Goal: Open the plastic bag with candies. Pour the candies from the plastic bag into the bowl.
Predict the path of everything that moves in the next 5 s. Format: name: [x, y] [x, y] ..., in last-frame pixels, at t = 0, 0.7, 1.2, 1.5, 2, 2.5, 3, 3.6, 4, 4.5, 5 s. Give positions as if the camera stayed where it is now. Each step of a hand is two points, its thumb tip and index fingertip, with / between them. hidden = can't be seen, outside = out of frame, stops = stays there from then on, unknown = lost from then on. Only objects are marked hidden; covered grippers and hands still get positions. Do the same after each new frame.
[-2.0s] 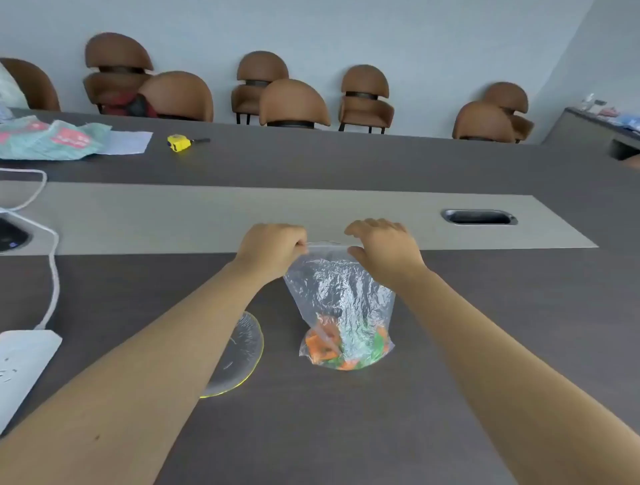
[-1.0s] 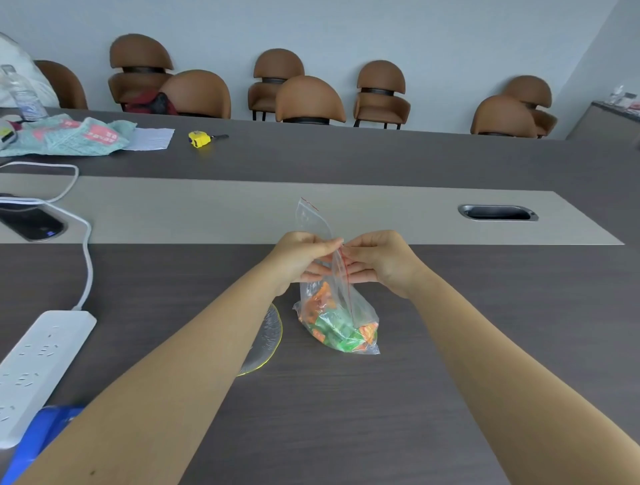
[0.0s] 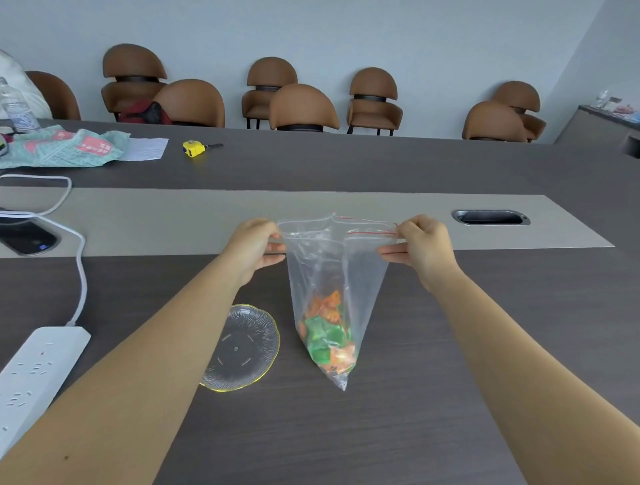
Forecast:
clear plastic zip bag: [333, 290] [324, 302] [325, 342] [317, 334] [260, 404] [240, 410] [238, 396] [229, 376] [221, 369] [218, 351] [218, 343]
green and orange wrapped candies: [328, 334] [319, 337] [329, 380] [328, 382] [275, 444] [261, 447] [264, 426] [255, 393] [250, 382] [250, 362] [247, 350]
left hand: [275, 229]/[277, 230] [335, 284]/[326, 266] [308, 277]/[321, 309] [300, 317]/[294, 312] [221, 392]/[225, 416] [203, 402]/[206, 423] [234, 444]/[230, 428] [209, 396]/[222, 392] [200, 390]/[217, 384] [194, 392]/[204, 373] [197, 368]/[196, 345]
right hand: [403, 228]/[400, 233] [353, 240]/[367, 251] [350, 324]/[377, 293] [341, 327]/[348, 346] [280, 362]/[293, 386] [266, 437]/[267, 436] [269, 399]/[283, 426] [263, 388]/[250, 392] [261, 378]/[256, 374] [265, 365]/[264, 361] [266, 352]/[265, 339]

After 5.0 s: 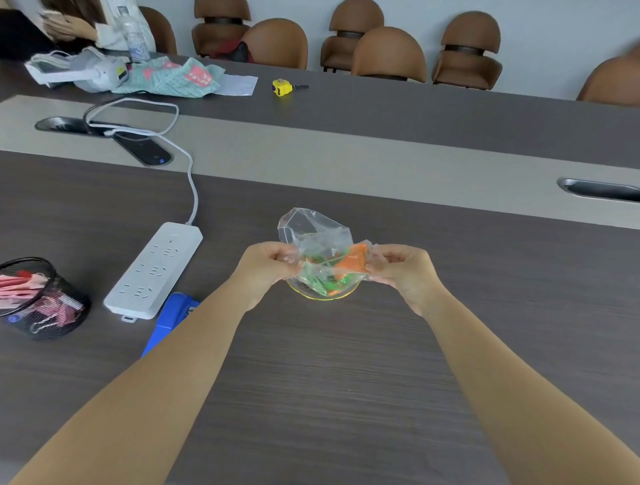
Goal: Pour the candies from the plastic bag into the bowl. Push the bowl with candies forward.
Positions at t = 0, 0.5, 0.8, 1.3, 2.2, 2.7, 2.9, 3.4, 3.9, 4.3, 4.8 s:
clear plastic zip bag: [322, 252] [332, 248] [334, 242] [332, 236] [330, 220] [336, 186] [390, 202] [438, 303] [467, 302] stops
gold-rimmed glass bowl: [324, 268] [324, 268] [324, 268] [324, 268] [324, 268] [324, 268] [324, 268] [324, 268] [324, 268] [325, 264] [329, 226]
green and orange wrapped candies: [331, 274] [326, 272] [327, 270] [332, 263] [322, 266] [326, 268] [326, 268] [326, 268] [326, 268] [326, 266] [330, 228]
left hand: [303, 269]/[300, 252] [298, 237]/[291, 239] [301, 233]/[290, 230] [295, 222]/[282, 214] [291, 191]/[273, 184] [294, 163]/[272, 153] [350, 201]/[339, 177] [418, 375]/[416, 324] [384, 315]/[373, 271] [312, 295]/[290, 247] [318, 251]/[300, 210]
right hand: [366, 267]/[363, 257] [370, 238]/[380, 244] [372, 235]/[394, 230] [369, 217]/[370, 203] [368, 202]/[378, 195] [382, 180]/[388, 169] [440, 213]/[445, 212] [510, 373]/[490, 372] [472, 313]/[466, 282] [343, 296]/[366, 259] [344, 249]/[366, 225]

